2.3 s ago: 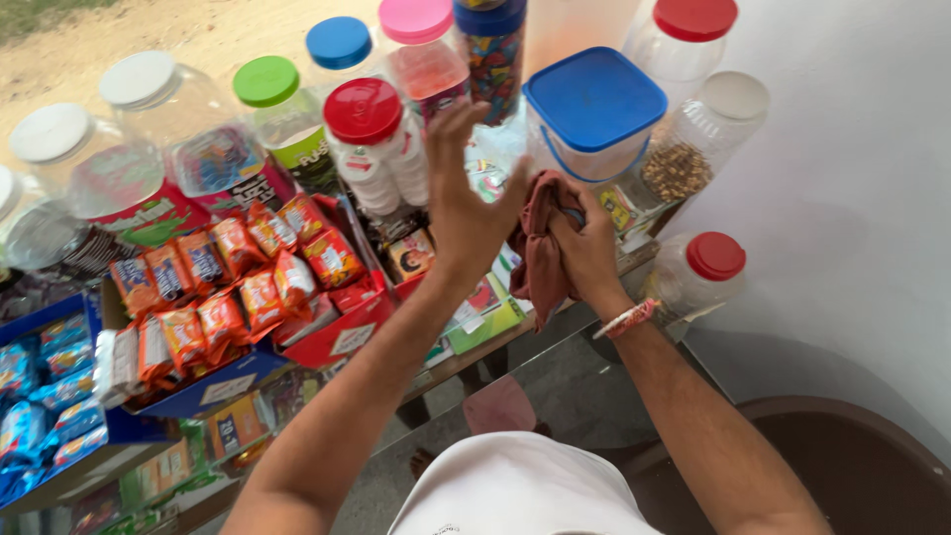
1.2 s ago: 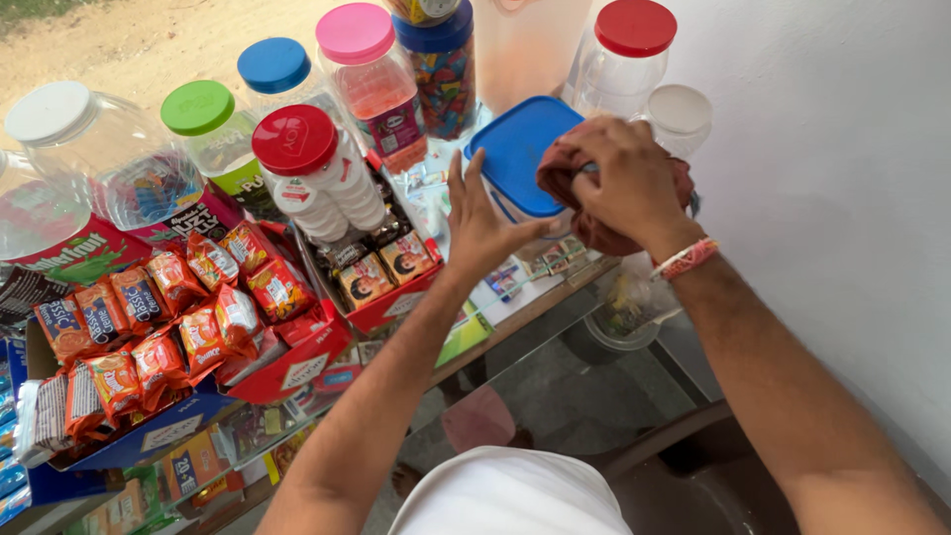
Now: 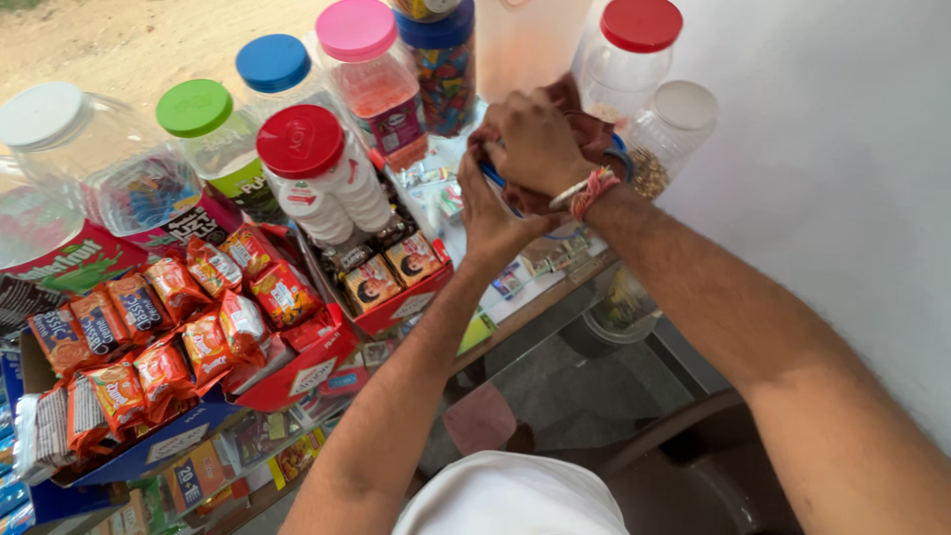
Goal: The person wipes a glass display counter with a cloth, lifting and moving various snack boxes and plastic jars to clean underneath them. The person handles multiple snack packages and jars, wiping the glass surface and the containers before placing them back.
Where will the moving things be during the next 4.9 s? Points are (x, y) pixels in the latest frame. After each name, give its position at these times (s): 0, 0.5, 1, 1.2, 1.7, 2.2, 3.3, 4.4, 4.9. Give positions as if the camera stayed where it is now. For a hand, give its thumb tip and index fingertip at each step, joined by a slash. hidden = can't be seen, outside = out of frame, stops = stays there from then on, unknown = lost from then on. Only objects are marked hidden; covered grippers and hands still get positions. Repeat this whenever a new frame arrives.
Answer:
reddish-brown cloth: (572, 137) (592, 164) (572, 147) (581, 164) (595, 251) (591, 216) (559, 239) (553, 249) (564, 194)
square plastic container with blue lid: (547, 175) (532, 162) (543, 176) (542, 166) (550, 159) (532, 151) (528, 143) (551, 159) (543, 154)
left hand: (566, 219)/(470, 144) (553, 215)/(465, 146) (564, 207)/(469, 137) (564, 207)/(471, 136) (546, 203)/(470, 132) (542, 201)/(460, 140) (534, 175)/(451, 134) (558, 222)/(577, 166) (555, 203)/(569, 163)
right hand: (493, 143)/(497, 130) (536, 196)/(525, 196) (515, 114)/(514, 100) (541, 117)/(548, 100) (547, 196)/(558, 183) (531, 187)/(524, 178) (543, 177)/(560, 167) (600, 204)/(600, 183) (603, 126)/(601, 118)

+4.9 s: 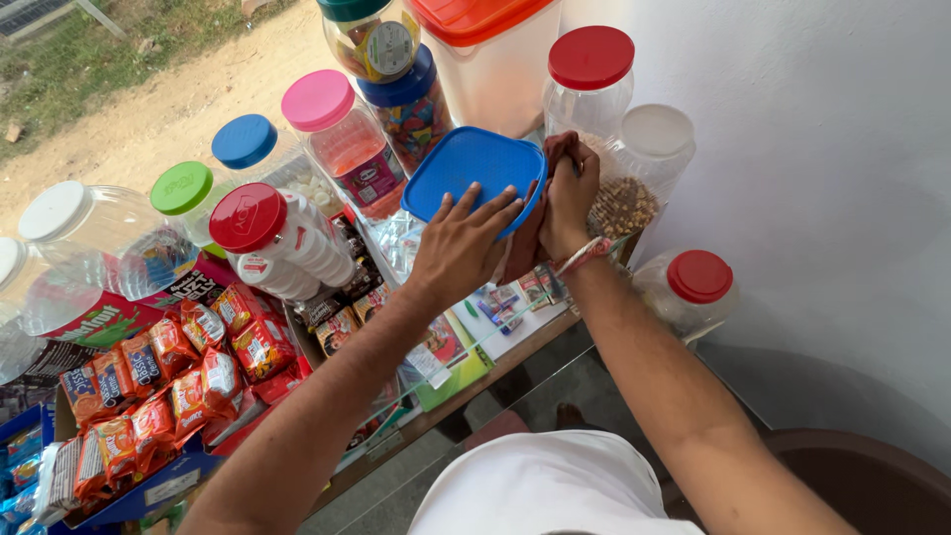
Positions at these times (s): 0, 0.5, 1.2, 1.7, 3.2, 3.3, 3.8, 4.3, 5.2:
reddish-brown cloth: (535, 223) (507, 267) (515, 255) (499, 329) (491, 201) (501, 189) (501, 252) (533, 257) (542, 155)
square plastic container with blue lid: (474, 198) (468, 195) (442, 226) (453, 224) (444, 205) (456, 207) (440, 207) (468, 209) (466, 216)
left hand: (507, 239)/(516, 198) (506, 222)/(496, 190) (498, 280)/(495, 202) (517, 239)/(504, 189) (463, 258)/(422, 241) (461, 260)/(418, 243) (476, 224)/(431, 228) (463, 230)/(452, 187) (402, 235)/(378, 204)
right hand: (564, 152)/(564, 143) (544, 217)/(554, 196) (531, 215)/(522, 203) (521, 266)/(532, 236) (504, 191)/(483, 158) (495, 151)/(470, 127) (505, 211)/(516, 177) (544, 204)/(545, 191) (518, 97)/(509, 89)

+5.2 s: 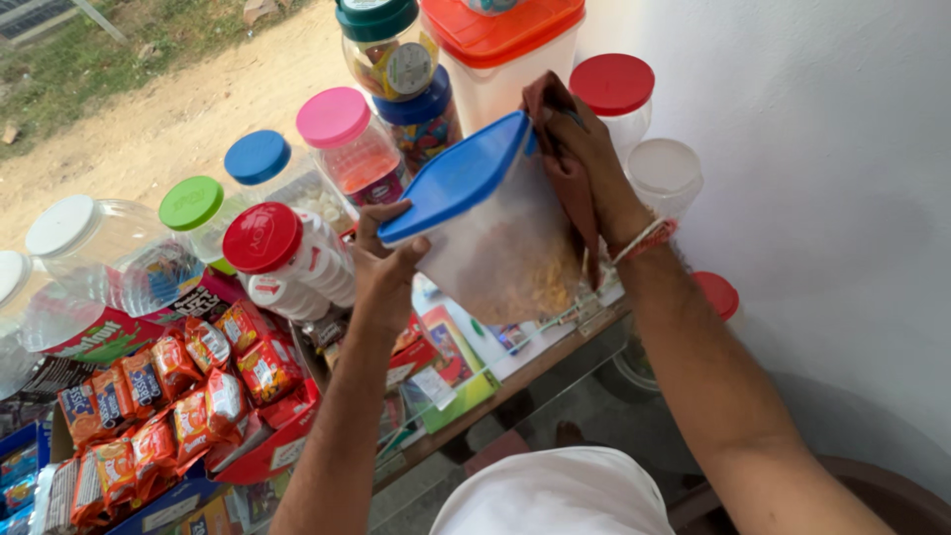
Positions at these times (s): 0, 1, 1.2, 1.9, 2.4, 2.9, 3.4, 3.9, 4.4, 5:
reddish-brown cloth: (565, 166) (523, 292) (588, 190) (550, 270) (519, 234) (478, 263) (455, 301) (467, 302) (523, 272) (547, 286)
square plastic container with blue lid: (487, 223) (453, 159) (471, 155) (448, 128) (209, 204) (30, 331) (58, 359) (65, 363) (125, 342) (125, 342)
left hand: (427, 239)/(401, 208) (433, 195)/(374, 173) (428, 200)/(384, 173) (461, 201)/(376, 152) (121, 216)/outside (50, 335)/outside (82, 355)/outside (99, 366)/outside (213, 338)/(151, 351) (599, 151)/(538, 97)
right hand: (546, 111)/(535, 103) (566, 190)/(494, 186) (587, 146)/(527, 135) (543, 192)/(472, 214) (488, 258)/(500, 195) (453, 309)/(462, 221) (440, 325)/(438, 267) (452, 296)/(449, 270) (533, 227)/(527, 227) (555, 235)/(561, 204)

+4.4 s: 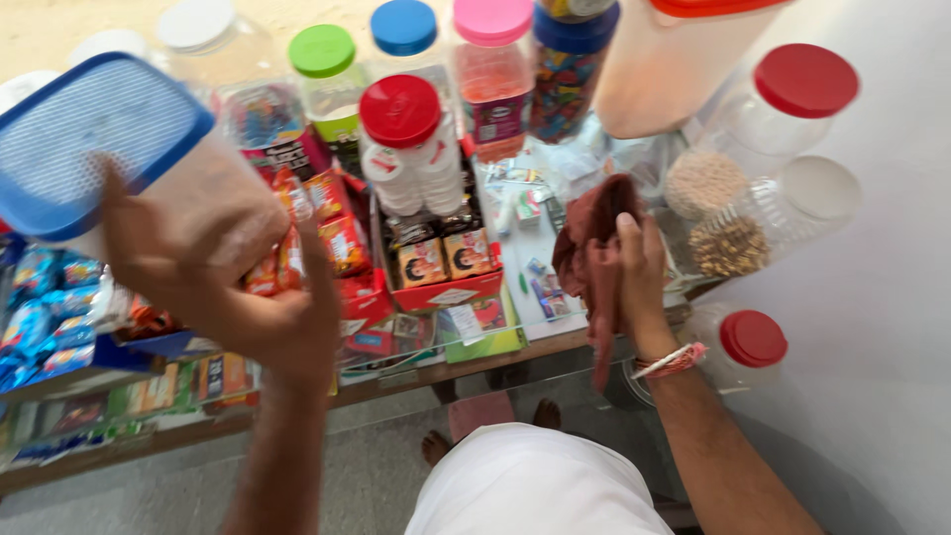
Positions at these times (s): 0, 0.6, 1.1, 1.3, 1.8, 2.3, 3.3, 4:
reddish-brown cloth: (594, 260) (616, 282) (649, 256) (661, 254) (645, 116) (603, 138) (620, 159) (629, 161)
clear red-lidded jar of pale sweets: (761, 131) (761, 131) (723, 120) (666, 109) (565, 142) (572, 179) (582, 170) (592, 182)
left hand: (310, 209)/(248, 199) (728, 167)/(687, 86) (753, 123)/(709, 61) (689, 117)/(634, 56) (581, 156)/(559, 111) (589, 170)/(552, 125) (612, 174)/(558, 104) (590, 183)/(558, 97)
right hand: (627, 218)/(614, 217) (646, 235)/(663, 207) (674, 227)/(684, 196) (692, 217)/(701, 183) (595, 196)/(589, 141) (576, 101)/(577, 81) (650, 104)/(645, 87) (649, 84)/(658, 73)

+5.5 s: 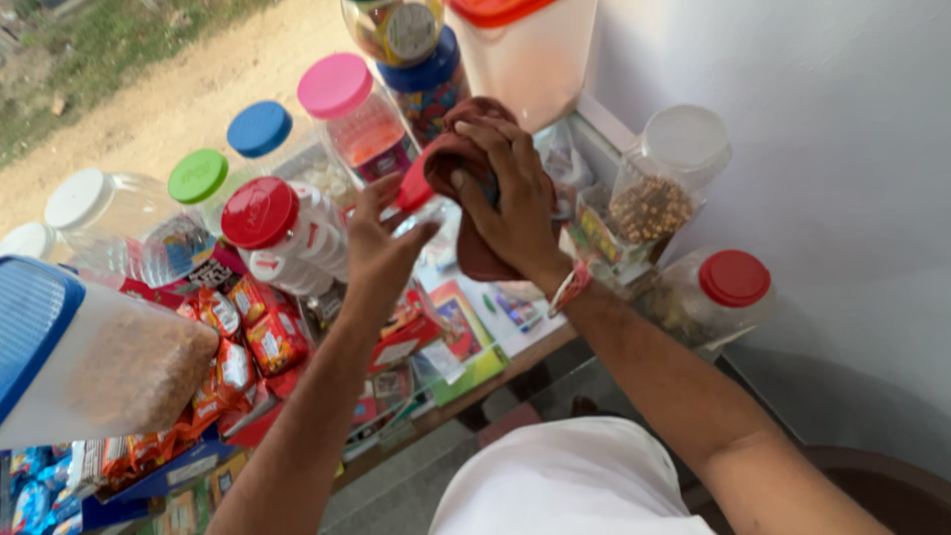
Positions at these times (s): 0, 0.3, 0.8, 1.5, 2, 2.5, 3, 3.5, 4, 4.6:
reddish-brown cloth: (478, 193) (489, 202) (538, 195) (581, 261) (530, 183) (484, 160) (572, 211) (509, 253) (488, 280) (465, 249)
clear red-lidded jar of pale sweets: (438, 193) (450, 188) (515, 223) (506, 207) (473, 150) (429, 160) (470, 136) (385, 135) (285, 196) (245, 149)
left hand: (449, 218)/(401, 166) (460, 173)/(426, 163) (509, 194)/(452, 159) (482, 171)/(461, 119) (509, 205)/(444, 148) (449, 187)/(431, 134) (495, 173)/(438, 112) (464, 160)/(330, 120) (402, 183)/(264, 148) (395, 134)/(260, 104)
right hand: (462, 179)/(466, 134) (483, 177)/(482, 136) (528, 135)/(510, 119) (556, 201)/(528, 191) (535, 183)/(579, 112) (495, 152)/(514, 86) (529, 169)/(513, 148) (471, 258)/(474, 224) (471, 306)/(459, 270) (443, 252)/(420, 222)

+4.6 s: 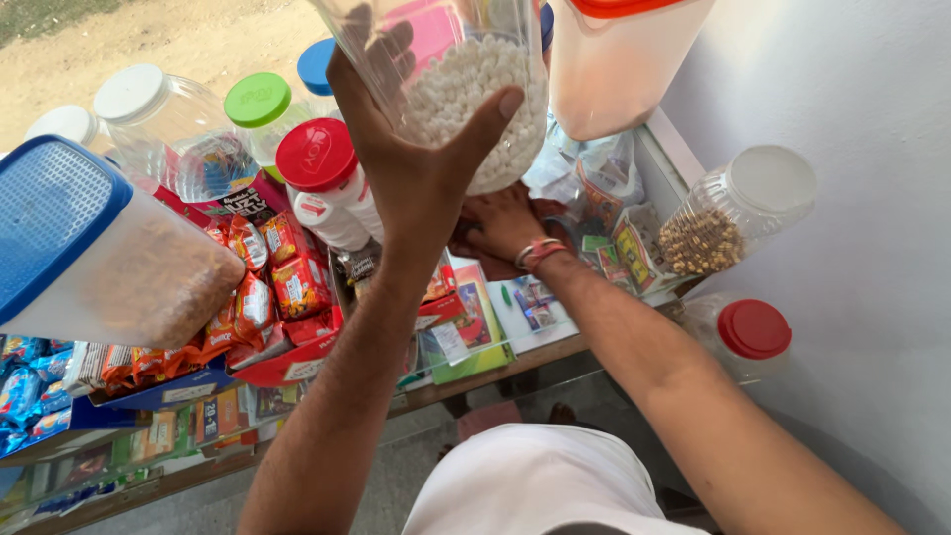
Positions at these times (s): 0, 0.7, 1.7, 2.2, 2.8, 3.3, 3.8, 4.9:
reddish-brown cloth: (498, 238) (554, 265) (574, 226) (602, 251) (772, 128) (662, 177) (665, 187) (735, 172)
clear red-lidded jar of pale sweets: (453, 82) (530, 105) (568, 135) stops
clear white-lidded jar of brown nuts: (737, 211) (737, 211) (737, 211) (724, 159) (635, 160) (613, 167) (628, 162) (666, 125)
left hand: (508, 104)/(369, 36) (549, 168)/(450, 141) (748, 255)/(676, 161) (760, 158)/(700, 100) (660, 180)/(622, 120) (641, 189)/(609, 138) (654, 184)/(621, 133) (708, 131)/(642, 85)
right hand: (474, 236)/(458, 200) (524, 294)/(528, 244) (561, 257)/(574, 215) (588, 265)/(575, 233) (701, 172)/(701, 141) (653, 135)/(643, 108) (683, 132)/(675, 125) (730, 166)/(784, 123)

